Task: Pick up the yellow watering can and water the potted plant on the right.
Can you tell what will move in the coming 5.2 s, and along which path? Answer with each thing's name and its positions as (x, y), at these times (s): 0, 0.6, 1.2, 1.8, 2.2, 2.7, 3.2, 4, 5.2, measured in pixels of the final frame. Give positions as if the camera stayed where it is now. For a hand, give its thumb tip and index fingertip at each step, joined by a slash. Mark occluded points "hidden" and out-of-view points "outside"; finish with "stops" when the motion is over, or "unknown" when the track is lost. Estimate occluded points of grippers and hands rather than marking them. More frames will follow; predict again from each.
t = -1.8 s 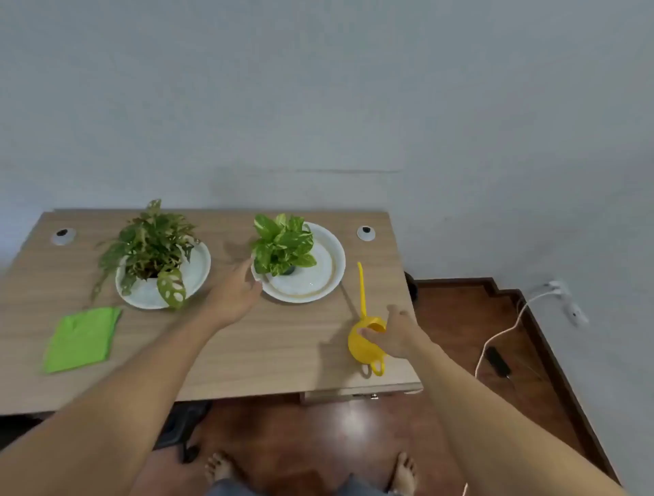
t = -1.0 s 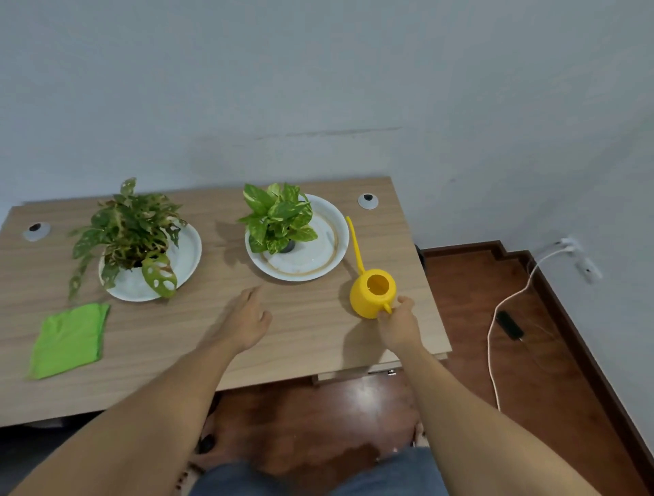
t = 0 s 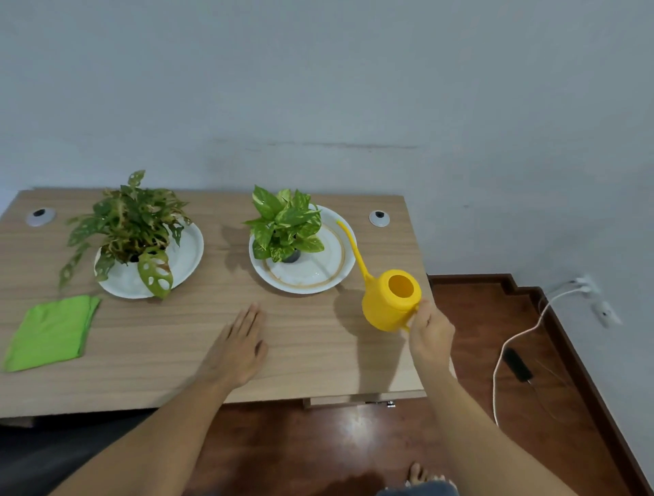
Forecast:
yellow watering can: (390, 300) (392, 238) (399, 202) (384, 196) (401, 207) (413, 192) (375, 188) (415, 191) (319, 213)
left hand: (264, 335)/(258, 306) (274, 332)/(260, 299) (273, 332)/(259, 299) (272, 332)/(259, 299) (273, 331)/(259, 299) (273, 331)/(260, 298) (272, 331)/(260, 298) (271, 331)/(260, 298) (231, 332)/(228, 295)
right hand: (430, 300)/(420, 325) (432, 212)/(432, 237) (431, 166)/(442, 187) (412, 153)/(427, 175) (427, 163)/(443, 183) (444, 149)/(454, 177) (403, 146)/(421, 169) (457, 156)/(463, 183) (368, 177)/(369, 208)

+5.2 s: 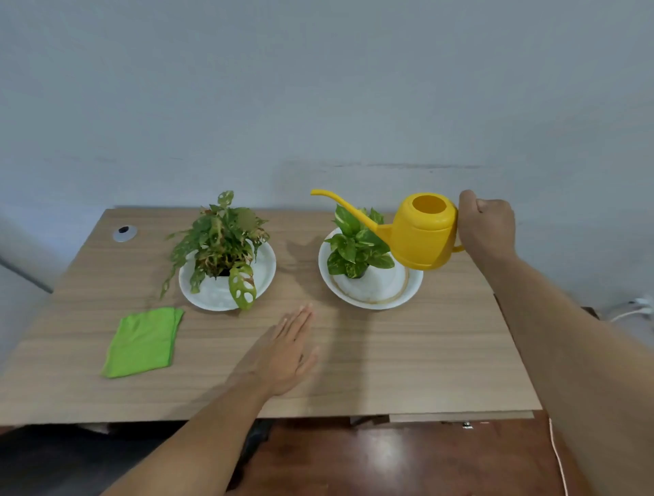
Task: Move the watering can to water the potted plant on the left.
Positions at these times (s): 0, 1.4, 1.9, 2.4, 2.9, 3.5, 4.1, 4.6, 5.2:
yellow watering can: (423, 231) (331, 226) (323, 220) (345, 227) (349, 200) (335, 218) (343, 206) (336, 232) (387, 264)
left hand: (316, 346)/(310, 309) (241, 366)/(247, 328) (242, 365)/(248, 328) (243, 368)/(247, 328) (245, 366)/(247, 325) (249, 366)/(249, 325) (258, 360)/(249, 324) (261, 362)/(251, 323) (284, 353)/(277, 318)
right hand: (469, 197)/(472, 226) (349, 193)/(356, 213) (334, 186)/(346, 212) (357, 191)/(369, 214) (362, 163)/(369, 192) (347, 182)/(360, 207) (365, 171)/(371, 201) (358, 196)/(369, 224) (438, 250)/(430, 279)

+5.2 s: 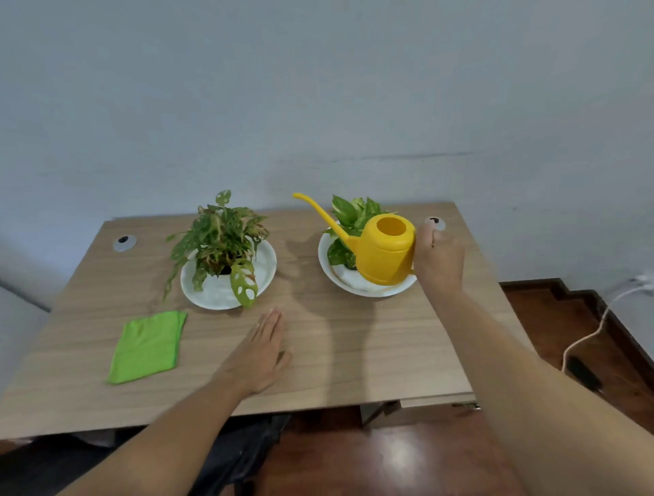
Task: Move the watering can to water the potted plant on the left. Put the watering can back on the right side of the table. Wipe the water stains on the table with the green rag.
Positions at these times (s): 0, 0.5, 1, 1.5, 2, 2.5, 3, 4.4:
yellow watering can: (385, 248) (467, 289) (473, 315) (472, 316) (483, 317) stops
green rag: (147, 346) (147, 346) (147, 346) (147, 346) (147, 346) (147, 346) (149, 349) (271, 334)
left hand: (289, 346)/(279, 312) (358, 350)/(350, 315) (369, 350)/(361, 316) (367, 350)/(361, 316) (289, 345)/(291, 309) (155, 350)/(158, 318) (108, 357)/(111, 330) (221, 354)/(198, 321)
right hand: (433, 226)/(428, 255) (529, 284)/(505, 312) (522, 317)/(506, 337) (512, 325)/(509, 331) (426, 299)/(435, 295) (263, 305)/(273, 301) (135, 340)/(145, 317) (255, 336)/(253, 307)

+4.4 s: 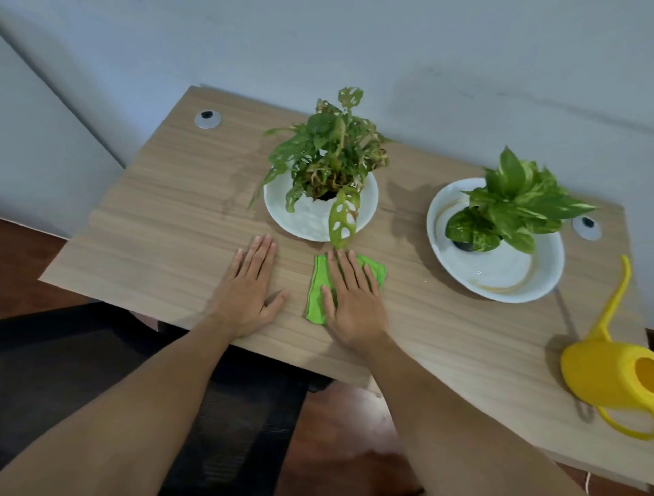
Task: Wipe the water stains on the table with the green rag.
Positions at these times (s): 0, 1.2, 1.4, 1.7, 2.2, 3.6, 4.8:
green rag: (339, 285) (354, 270) (376, 288) (401, 275) (395, 228) (395, 322) (406, 302)
left hand: (284, 289)/(270, 243) (293, 287)/(284, 245) (306, 300)/(307, 258) (344, 290)/(345, 249) (344, 286)/(347, 247) (344, 286)/(348, 251) (340, 281)/(348, 246)
right hand: (328, 286)/(335, 252) (334, 263)/(356, 238) (358, 286)/(376, 258) (386, 271)/(402, 243) (384, 222)/(401, 199) (381, 319)/(398, 288) (384, 296)/(403, 262)

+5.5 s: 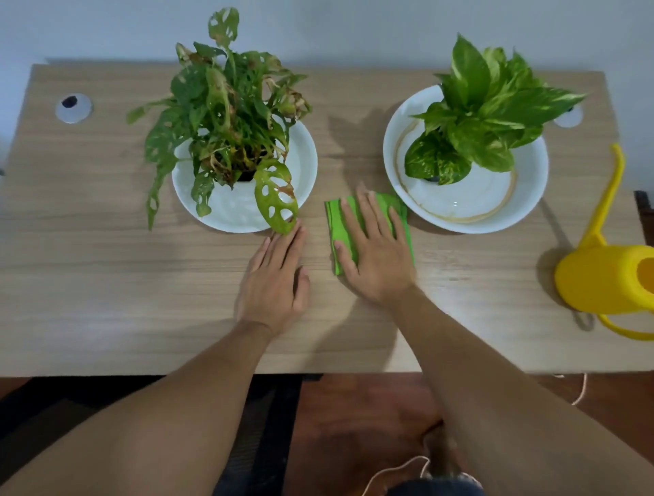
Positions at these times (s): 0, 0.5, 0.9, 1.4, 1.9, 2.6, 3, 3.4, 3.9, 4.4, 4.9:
green rag: (368, 233) (414, 265) (465, 293) (417, 289) (361, 221) (347, 184) (340, 260) (337, 208) (291, 284) (177, 280) (206, 279)
left hand: (301, 268)/(299, 224) (301, 269)/(300, 224) (302, 269)/(301, 225) (301, 269)/(300, 224) (300, 267)/(297, 225) (300, 268)/(297, 225) (261, 288)/(269, 249) (153, 294)/(141, 254) (147, 294)/(128, 251) (143, 294)/(115, 252) (123, 290)/(84, 257)
right hand: (339, 240)/(349, 198) (384, 264)/(402, 225) (433, 294)/(453, 252) (386, 292)/(401, 248) (338, 225)/(341, 187) (323, 184)/(333, 149) (316, 262)/(326, 220) (310, 206)/(329, 170) (275, 293)/(276, 249) (175, 303)/(148, 267) (200, 293)/(184, 252)

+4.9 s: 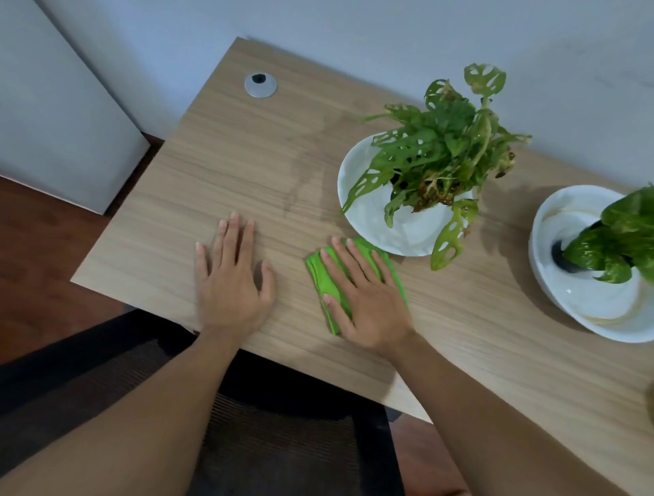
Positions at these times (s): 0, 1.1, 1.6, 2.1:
green rag: (355, 283) (292, 224) (284, 233) (299, 237)
left hand: (262, 262)/(243, 218) (261, 262)/(272, 225) (287, 283)/(296, 241) (420, 325)/(431, 281)
right hand: (329, 292)/(332, 248) (307, 267)/(312, 235) (331, 296)/(339, 259) (483, 338)/(489, 300)

